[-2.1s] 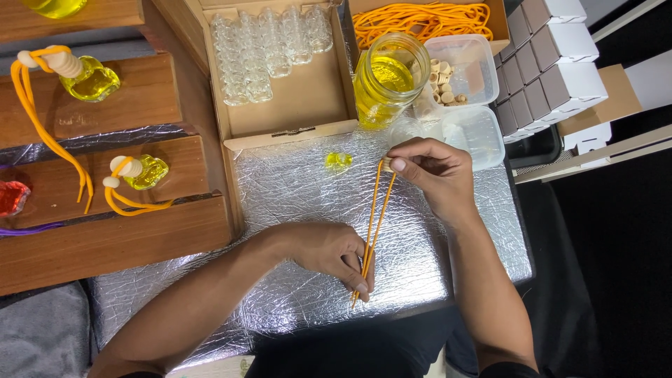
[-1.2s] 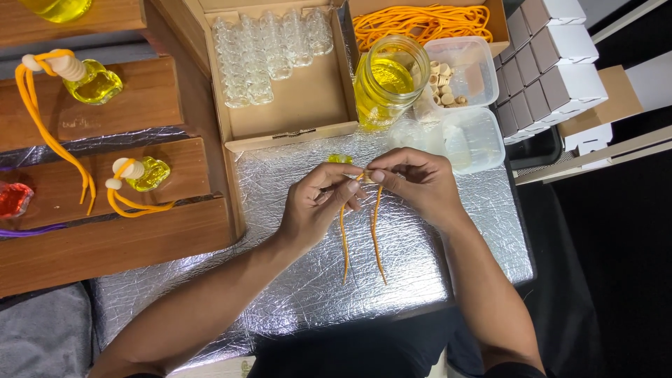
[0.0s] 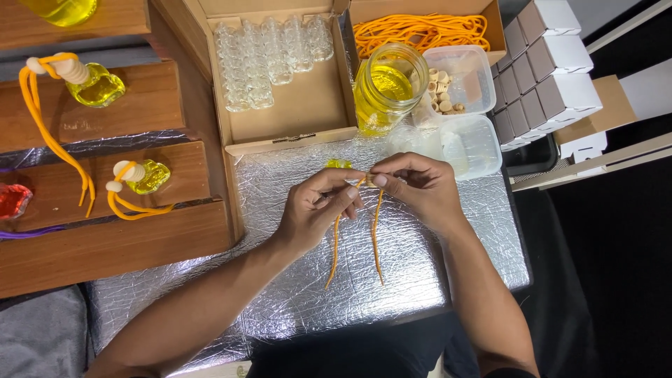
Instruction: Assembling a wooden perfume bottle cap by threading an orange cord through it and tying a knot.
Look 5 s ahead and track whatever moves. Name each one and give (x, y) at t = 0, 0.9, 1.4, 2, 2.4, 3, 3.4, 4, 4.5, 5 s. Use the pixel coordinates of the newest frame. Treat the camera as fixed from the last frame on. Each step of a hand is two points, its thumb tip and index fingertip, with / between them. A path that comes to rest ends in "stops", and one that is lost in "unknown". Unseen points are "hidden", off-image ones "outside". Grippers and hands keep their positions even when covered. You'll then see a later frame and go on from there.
wooden bottle cap: (371, 181) (383, 176) (383, 170) (386, 168) (387, 165) (387, 166) (390, 166) (381, 172) (376, 170) (377, 166)
orange cord: (375, 220) (370, 208) (379, 218) (375, 218) (376, 217) (376, 218) (368, 213) (367, 213) (363, 213) (364, 200)
small glass bottle of yellow perfume: (338, 165) (338, 165) (338, 165) (338, 165) (338, 165) (338, 165) (338, 165) (338, 156) (321, 161) (345, 188)
left hand: (353, 192)/(363, 176) (370, 213)/(366, 208) (377, 256)/(370, 248) (371, 270)/(375, 267) (371, 274)/(373, 266) (369, 283)/(369, 271) (332, 189)/(341, 199) (348, 179)/(351, 159) (333, 171)/(324, 143) (358, 195)/(358, 178)
right hand: (373, 180)/(372, 170) (388, 173)/(388, 166) (386, 167)/(387, 158) (389, 164)/(384, 155) (392, 161)/(388, 152) (390, 160)/(388, 152) (394, 162)/(390, 152) (385, 168)/(381, 158) (379, 168)/(375, 155) (378, 164)/(380, 150)

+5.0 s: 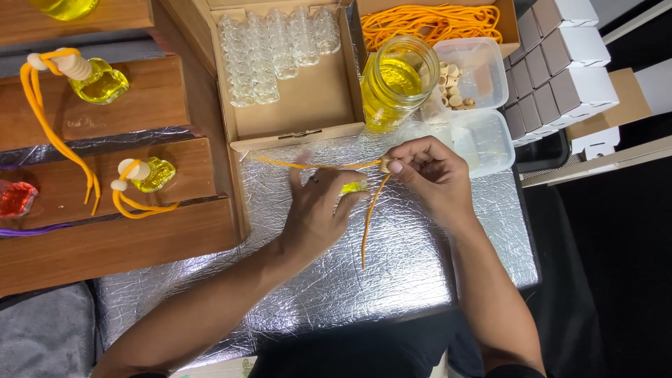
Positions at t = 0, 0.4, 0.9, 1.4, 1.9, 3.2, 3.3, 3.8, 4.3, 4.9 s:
wooden bottle cap: (386, 165) (371, 170) (375, 166) (374, 167) (367, 171) (372, 167) (373, 167) (371, 171) stops
orange cord: (373, 200) (370, 204) (367, 202) (370, 202) (371, 206) (370, 205) (370, 205) (368, 206) (367, 209) (371, 213)
small glass bottle of yellow perfume: (353, 187) (358, 182) (361, 176) (361, 176) (357, 175) (362, 180) (362, 181) (355, 180) (355, 182) (360, 185)
left hand: (366, 194)/(366, 176) (368, 193)/(364, 178) (352, 180)/(365, 175) (364, 194)/(362, 166) (362, 184)/(352, 175) (365, 187)/(368, 179) (362, 187)/(368, 181) (369, 190)/(366, 175) (368, 190)/(359, 180) (368, 197)/(375, 190)
right hand: (387, 163)/(389, 149) (373, 175)/(376, 163) (375, 169)/(375, 154) (374, 171)/(377, 158) (370, 175)/(371, 164) (374, 174)/(374, 155) (374, 175)/(372, 152) (371, 176)/(365, 156) (373, 176)/(363, 161) (373, 180)/(367, 164)

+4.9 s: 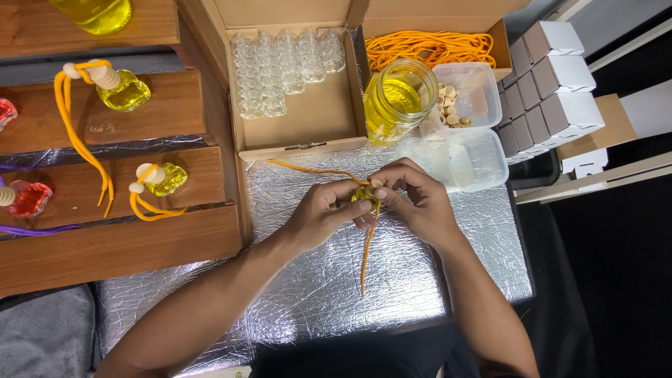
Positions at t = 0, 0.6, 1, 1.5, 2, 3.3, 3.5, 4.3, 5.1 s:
wooden bottle cap: (376, 185) (379, 182) (377, 182) (376, 185) (378, 188) (370, 198) (370, 198) (373, 185) (357, 174)
orange cord: (373, 223) (374, 216) (368, 223) (370, 220) (365, 223) (370, 229) (370, 230) (376, 229) (363, 210)
small glass bottle of yellow perfume: (363, 195) (366, 194) (365, 194) (364, 194) (362, 195) (356, 200) (355, 200) (363, 184) (352, 181)
left hand: (371, 206)/(377, 200) (367, 202)/(374, 189) (373, 205)/(367, 184) (369, 205)/(366, 192) (371, 206)/(361, 195) (365, 208)/(348, 200) (365, 208)/(348, 200) (362, 200)/(360, 172) (344, 187)/(351, 164)
right hand: (376, 191)/(370, 176) (378, 185)/(372, 173) (377, 186)/(369, 174) (374, 190)/(369, 176) (371, 195)/(366, 183) (361, 205)/(366, 194) (361, 205)/(365, 193) (359, 193)/(371, 179) (373, 187)/(376, 189)

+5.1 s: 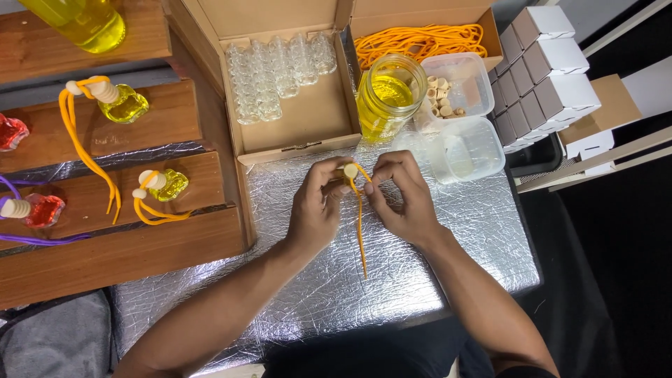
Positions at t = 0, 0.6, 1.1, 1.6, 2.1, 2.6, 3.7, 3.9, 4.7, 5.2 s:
wooden bottle cap: (351, 170) (341, 159) stops
orange cord: (359, 205) (365, 200) (351, 214) (351, 203) (339, 195) (349, 180) (348, 197) (347, 198) (347, 193) (349, 191)
small glass bottle of yellow perfume: (346, 176) (338, 165) stops
left hand: (340, 184)/(345, 161) (332, 179)/(339, 155) (326, 182)/(335, 151) (381, 275)/(374, 283) (345, 270)/(357, 275) (344, 193)/(341, 181) (346, 189)/(348, 177) (345, 186)/(346, 181) (351, 197)/(338, 191) (353, 195)/(354, 190)
right hand: (367, 181)/(370, 183) (362, 248)/(356, 246) (374, 232)/(370, 235) (365, 226)/(346, 215) (359, 212)/(355, 210) (367, 181)/(363, 183) (353, 204)/(353, 201) (353, 200)/(352, 198) (354, 190)/(346, 189) (357, 188)/(355, 186)

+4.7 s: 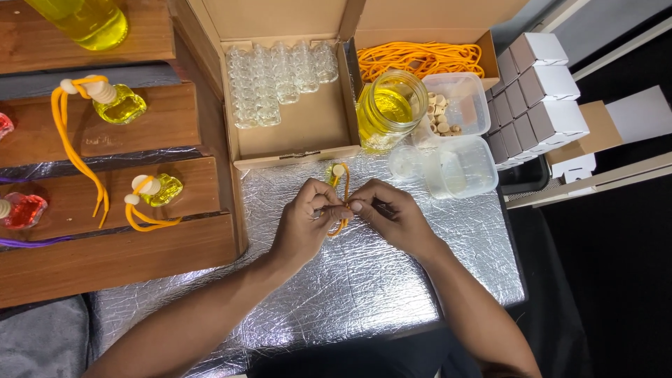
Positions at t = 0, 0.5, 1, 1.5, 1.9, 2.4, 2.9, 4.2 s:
left hand: (349, 210)/(336, 203) (351, 208)/(352, 203) (347, 206)/(352, 205) (343, 201)/(348, 202) (346, 204)/(349, 207) (347, 206)/(348, 207) (347, 205)/(345, 203) (346, 210)/(350, 205)

